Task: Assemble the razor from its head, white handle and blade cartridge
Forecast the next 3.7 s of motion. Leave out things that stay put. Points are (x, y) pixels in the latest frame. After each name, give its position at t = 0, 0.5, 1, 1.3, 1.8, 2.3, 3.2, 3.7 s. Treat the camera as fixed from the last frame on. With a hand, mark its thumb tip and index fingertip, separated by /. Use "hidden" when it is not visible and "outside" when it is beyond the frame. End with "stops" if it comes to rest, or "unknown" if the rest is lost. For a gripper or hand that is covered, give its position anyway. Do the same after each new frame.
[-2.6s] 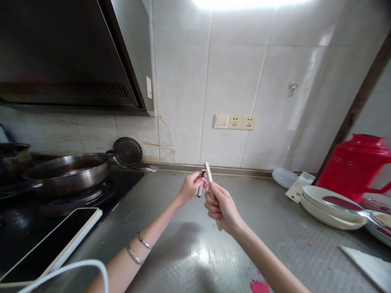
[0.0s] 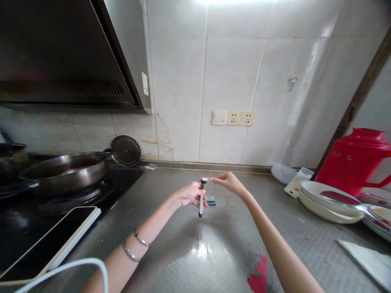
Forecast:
white and black razor handle: (202, 199) (199, 199) (200, 198) (201, 199) (200, 198) (200, 197) (200, 178) (199, 177)
left hand: (210, 191)/(205, 193) (208, 191)/(204, 193) (207, 190)/(204, 192) (208, 191)/(205, 192) (207, 191)/(204, 192) (206, 189)/(204, 190) (202, 179)/(205, 180) (202, 179)/(205, 180)

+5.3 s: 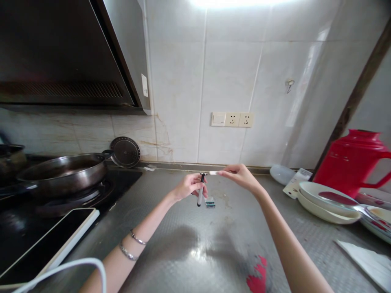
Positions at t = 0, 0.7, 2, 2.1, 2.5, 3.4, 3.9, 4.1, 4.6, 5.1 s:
white toothbrush: (219, 173) hidden (218, 169) (219, 175) (208, 192) (209, 197) (206, 200) (202, 211) (218, 200) (204, 205)
white and black razor handle: (200, 190) (198, 187) (197, 186) (196, 185) (196, 186) (195, 184) (195, 186) (190, 178) (186, 175) (190, 180)
left hand: (206, 185)/(205, 184) (205, 184)/(203, 182) (203, 181)/(203, 181) (203, 180)/(202, 181) (202, 180)/(201, 181) (200, 179)/(199, 179) (200, 181)/(199, 181) (196, 175)/(194, 175) (189, 168)/(188, 168) (195, 173)/(193, 172)

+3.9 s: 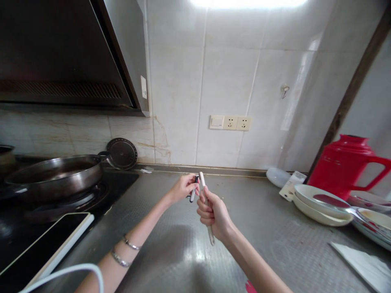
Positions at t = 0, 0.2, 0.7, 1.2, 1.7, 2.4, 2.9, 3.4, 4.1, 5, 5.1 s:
white toothbrush: (206, 204) (201, 215) (215, 205) (201, 210) (198, 222) stops
white and black razor handle: (194, 190) (189, 181) (185, 178) (189, 183) (191, 187) (193, 189) stops
dark razor blade cartridge: (208, 206) (208, 206) (208, 206) (208, 206) (208, 206) (208, 206) (208, 206) (208, 205) (208, 203) (202, 182) (202, 182)
left hand: (199, 185)/(198, 184) (195, 178)/(193, 178) (189, 171)/(188, 171) (194, 176)/(192, 176) (197, 181)/(195, 180) (199, 183)/(196, 183) stops
right hand: (204, 188)/(205, 203) (198, 197)/(197, 208) (207, 194)/(204, 198) (200, 202)/(201, 214) (200, 208)/(200, 208) (213, 199)/(211, 201) (211, 205)/(208, 205) (211, 205)/(208, 205) (212, 203)/(209, 205) (207, 183)/(204, 185) (206, 183)/(203, 185)

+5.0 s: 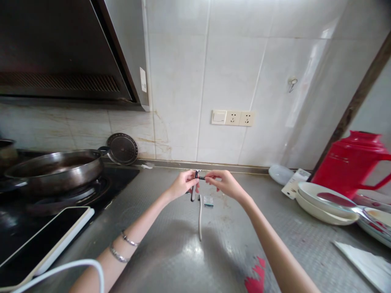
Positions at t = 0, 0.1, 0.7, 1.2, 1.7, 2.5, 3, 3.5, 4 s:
dark razor blade cartridge: (202, 178) (202, 178) (202, 176) (205, 169) (201, 170) stops
left hand: (201, 180)/(199, 179) (201, 180)/(199, 180) (199, 179)/(197, 178) (201, 181)/(196, 178) (208, 187)/(199, 185) (207, 185)/(198, 184) (205, 186)/(201, 188) (205, 184)/(200, 190) (205, 183)/(196, 180)
right hand: (207, 179)/(204, 182) (207, 179)/(203, 182) (209, 180)/(202, 176) (211, 172)/(207, 169) (208, 173)/(203, 169) (207, 174)/(202, 172) (207, 175)/(202, 173) (207, 176)/(202, 174) (206, 174)/(202, 170)

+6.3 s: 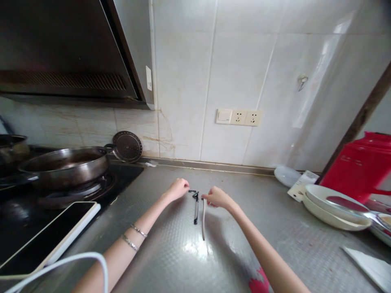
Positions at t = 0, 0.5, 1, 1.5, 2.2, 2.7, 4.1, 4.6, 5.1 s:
dark razor blade cartridge: (192, 191) (193, 191) (192, 188) (204, 185) (211, 185) (215, 194) (212, 199) stops
left hand: (189, 188)/(190, 190) (191, 190)/(192, 193) (190, 187)/(189, 191) (201, 182)/(201, 187) (205, 186)/(206, 182) (209, 206)/(213, 197) (210, 206)/(211, 198) stops
right hand: (204, 196)/(209, 205) (222, 182)/(225, 190) (220, 181)/(222, 189) (210, 186)/(208, 184) (217, 186)/(215, 187) (222, 195)/(219, 196) (218, 200)/(215, 199) (217, 199)/(214, 199) (215, 200)/(212, 202)

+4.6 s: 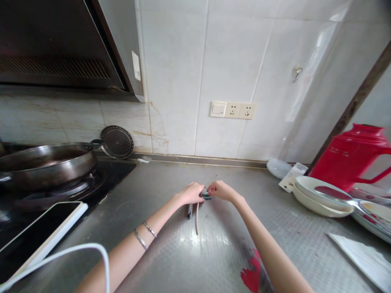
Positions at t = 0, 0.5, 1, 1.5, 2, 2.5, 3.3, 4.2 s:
white toothbrush: (197, 213) (197, 213) (197, 213) (197, 213) (197, 213) (197, 213) (197, 213) (206, 202)
white and black razor handle: (189, 210) (189, 210) (189, 210) (189, 210) (189, 210) (185, 206) (239, 203) (254, 216)
dark razor blade cartridge: (189, 190) (189, 190) (189, 190) (189, 190) (189, 190) (189, 190) (229, 187) (231, 190)
left hand: (204, 201)/(205, 193) (204, 201)/(204, 194) (204, 201)/(204, 194) (205, 200)/(206, 190) (187, 166)/(187, 167) (184, 164)/(184, 169) (199, 193)/(194, 197) (202, 202)/(199, 206)
right hand: (210, 193)/(208, 194) (209, 195)/(206, 197) (209, 196)/(205, 197) (208, 195)/(205, 194) (197, 196)/(201, 204) (190, 205)/(192, 205) (236, 200)/(240, 209) (228, 194)/(231, 204)

